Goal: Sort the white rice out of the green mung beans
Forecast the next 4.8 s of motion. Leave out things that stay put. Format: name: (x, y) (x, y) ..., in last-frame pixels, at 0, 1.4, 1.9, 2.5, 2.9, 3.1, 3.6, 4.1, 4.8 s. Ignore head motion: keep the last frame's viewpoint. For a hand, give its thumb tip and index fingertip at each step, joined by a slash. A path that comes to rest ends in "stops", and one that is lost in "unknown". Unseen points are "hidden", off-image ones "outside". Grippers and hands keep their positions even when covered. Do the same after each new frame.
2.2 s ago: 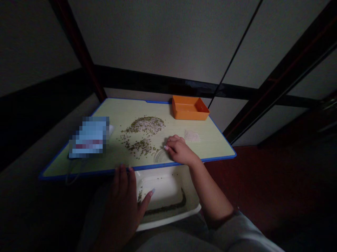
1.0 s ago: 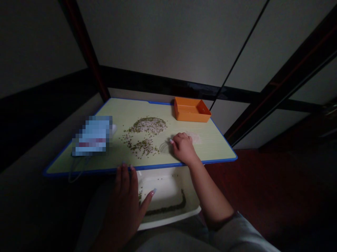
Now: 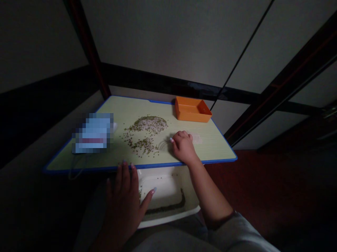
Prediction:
clear plastic protractor-shaped scraper: (165, 145) (161, 143) (159, 142) (161, 144) (157, 145) (155, 146) (153, 149) (153, 154) (153, 153)
right hand: (172, 140)/(172, 143) (165, 141)/(166, 142) (163, 140)/(164, 142) (166, 141)/(166, 143) (161, 142)/(162, 144) (160, 142)/(161, 143) (157, 144)/(159, 145) (158, 149)/(161, 150) (158, 148)/(161, 150)

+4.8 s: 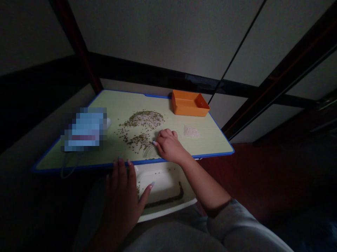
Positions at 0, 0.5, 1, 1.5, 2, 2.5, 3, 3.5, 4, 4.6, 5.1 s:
clear plastic protractor-shaped scraper: (150, 149) (151, 151) (151, 151) (151, 151) (164, 140) (170, 138) (160, 139) (160, 138) (160, 137) (156, 140) (165, 138)
right hand: (155, 144)/(157, 146) (156, 144)/(158, 146) (156, 144)/(158, 146) (156, 143)/(158, 146) (171, 135)/(172, 140) (177, 134)/(178, 139) (167, 136)/(168, 141) (166, 135)/(167, 139) (166, 134)/(167, 139) (160, 139)/(164, 143) (171, 135)/(173, 140)

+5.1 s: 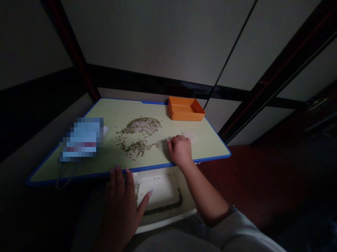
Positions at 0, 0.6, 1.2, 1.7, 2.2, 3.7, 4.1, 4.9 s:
clear plastic protractor-shaped scraper: (163, 143) (166, 143) (164, 143) (161, 143) (162, 142) (167, 134) (166, 136) (183, 134)
right hand: (168, 141)/(170, 145) (173, 140)/(174, 146) (171, 140)/(171, 145) (167, 141)/(168, 146) (169, 138)/(170, 143) (175, 131)/(175, 136) (171, 133)/(172, 139) (188, 131)/(188, 135)

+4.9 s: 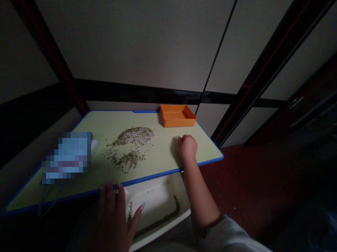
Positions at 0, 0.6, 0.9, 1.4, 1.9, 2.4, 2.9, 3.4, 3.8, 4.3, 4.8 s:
clear plastic protractor-shaped scraper: (176, 141) (178, 131) (161, 132) (156, 136) (159, 138) (174, 117) (148, 135) (145, 142) (152, 144) stops
left hand: (139, 207)/(121, 185) (141, 207)/(123, 185) (143, 208)/(128, 185) (140, 211)/(128, 188) (137, 211)/(125, 191) (133, 211)/(130, 191) (133, 212)/(127, 192) (144, 207)/(126, 182) (140, 199)/(120, 181) (140, 200)/(122, 180) (140, 200)/(123, 181)
right hand: (180, 138)/(181, 141) (184, 131)/(181, 138) (167, 129)/(167, 135) (163, 135)/(163, 141) (168, 138)/(167, 144) (182, 115)/(178, 124) (154, 133)/(154, 141) (151, 140)/(152, 145) (158, 142)/(159, 146) stops

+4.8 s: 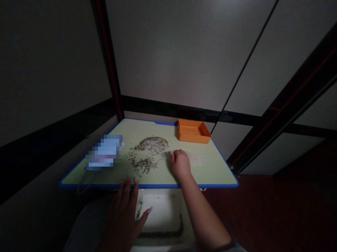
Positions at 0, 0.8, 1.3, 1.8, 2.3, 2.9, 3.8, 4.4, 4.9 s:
clear plastic protractor-shaped scraper: (167, 154) (170, 152) (160, 157) (158, 161) (166, 158) (169, 162) stops
right hand: (173, 153)/(172, 157) (172, 151)/(175, 153) (163, 157)/(165, 159) (162, 160)/(164, 161) (173, 155)/(173, 157) (174, 157)/(174, 159) stops

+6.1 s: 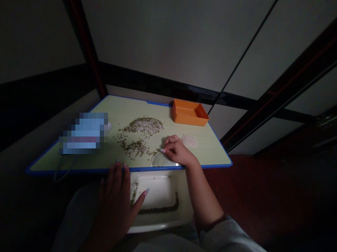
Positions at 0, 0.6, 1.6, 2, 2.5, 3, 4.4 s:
clear plastic protractor-shaped scraper: (160, 159) (161, 148) (163, 148) (164, 147) (162, 149) stops
right hand: (161, 152)/(164, 155) (166, 144)/(169, 151) (169, 144)/(172, 151) (169, 143)/(172, 150) (167, 144)/(170, 152) stops

